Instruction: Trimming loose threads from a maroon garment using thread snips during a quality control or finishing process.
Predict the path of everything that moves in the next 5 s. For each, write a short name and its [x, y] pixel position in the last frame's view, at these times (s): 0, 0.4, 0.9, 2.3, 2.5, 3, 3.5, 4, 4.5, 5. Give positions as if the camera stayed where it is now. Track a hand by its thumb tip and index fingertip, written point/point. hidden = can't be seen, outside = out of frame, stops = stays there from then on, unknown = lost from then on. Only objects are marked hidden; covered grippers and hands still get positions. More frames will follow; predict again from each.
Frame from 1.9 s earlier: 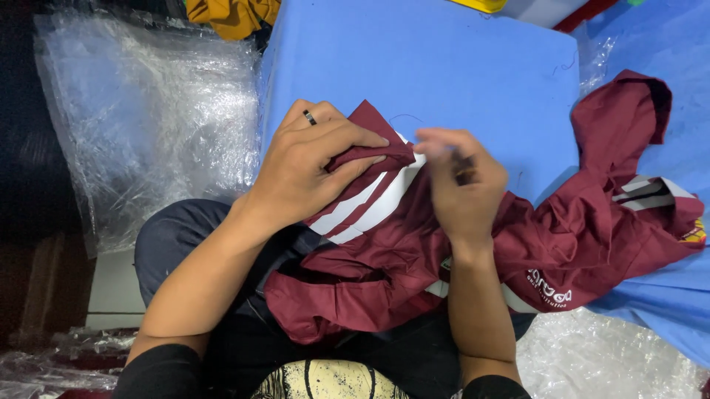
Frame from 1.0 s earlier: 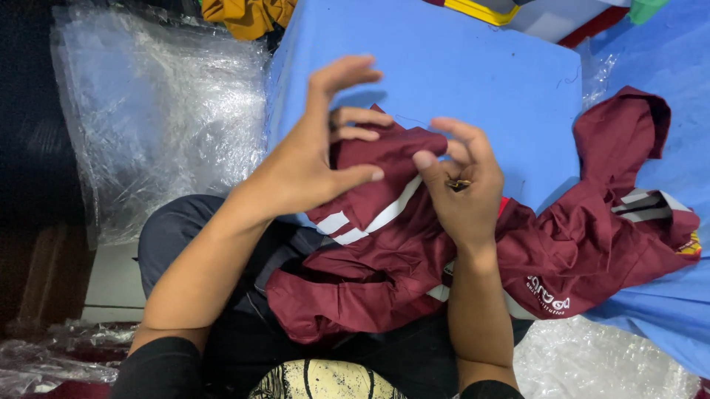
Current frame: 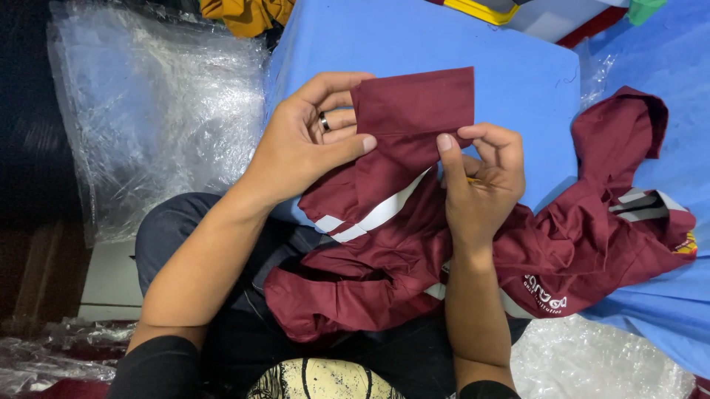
yellow thread snips: [475, 182] [460, 192] [487, 195] [534, 160] [485, 182] [454, 192] [440, 208] [479, 186] [465, 202] [453, 193]
left hand: [373, 142]/[371, 81] [382, 143]/[391, 106] [394, 165]/[382, 71] [378, 153]/[392, 93] [380, 153]/[388, 84] [375, 143]/[387, 80] [378, 153]/[392, 88] [381, 144]/[388, 84] [399, 163]/[411, 123] [396, 157]/[395, 148]
right hand: [448, 137]/[467, 138] [432, 151]/[430, 130] [434, 170]/[443, 145] [518, 126]/[545, 106] [470, 133]/[479, 116] [410, 155]/[421, 143] [410, 161]/[414, 160] [465, 141]/[469, 136] [415, 162]/[431, 135] [413, 156]/[417, 144]

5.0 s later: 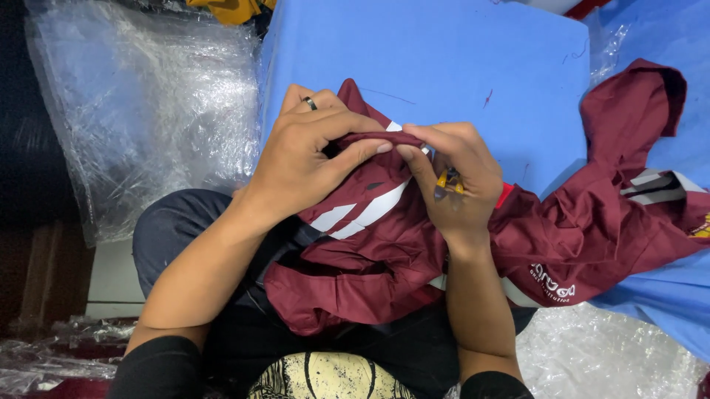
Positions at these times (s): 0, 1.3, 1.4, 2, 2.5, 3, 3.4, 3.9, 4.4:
maroon shirt with reflective stripes: [415, 235] [410, 233] [408, 233] [396, 229] stops
yellow thread snips: [449, 182] [451, 172] [458, 158] [438, 140] [435, 147] [434, 146] stops
left hand: [387, 146]/[386, 136] [375, 133]/[377, 132] [376, 131]/[374, 137] [371, 127]/[368, 132] stops
right hand: [406, 144]/[409, 131] [413, 138]/[428, 125] [418, 134]/[439, 118] [413, 127]/[412, 108] [403, 141]/[411, 117] [399, 142]/[409, 116] [399, 143]/[408, 116] [397, 142]/[406, 117] [412, 132]/[395, 125]

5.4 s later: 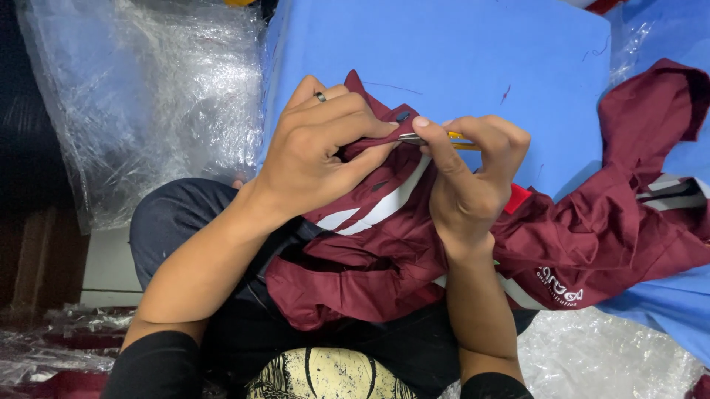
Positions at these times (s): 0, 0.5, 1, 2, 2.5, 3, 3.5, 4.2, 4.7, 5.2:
yellow thread snips: [453, 139] [452, 141] [485, 124] [474, 141] [469, 140] [480, 143] [470, 138] [470, 137] [470, 138] [464, 141]
left hand: [396, 138]/[390, 137] [398, 142]/[392, 140] [399, 130]/[397, 122] [383, 117]/[396, 113] [385, 118]/[397, 113] [380, 114]/[394, 113] stops
right hand: [438, 124]/[419, 121] [443, 129]/[417, 124] [483, 136]/[484, 96] [455, 116]/[445, 115] [460, 128]/[436, 119] [467, 126]/[446, 121] [456, 124]/[436, 114] [453, 123]/[437, 115] [456, 125]/[434, 117] [460, 130]/[427, 125]

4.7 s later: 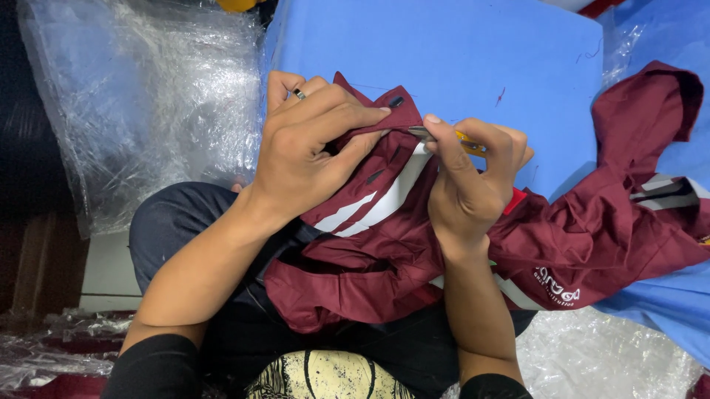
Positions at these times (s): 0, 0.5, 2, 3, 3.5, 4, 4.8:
yellow thread snips: [464, 141] [458, 143] [462, 141] [462, 141] [454, 147] [447, 143] [461, 141]
right hand: [450, 128]/[428, 120] [454, 132]/[422, 127] [446, 126]/[428, 120] [449, 127]/[429, 118] [444, 141]/[415, 130] [445, 133]/[417, 124] [447, 128]/[428, 120]

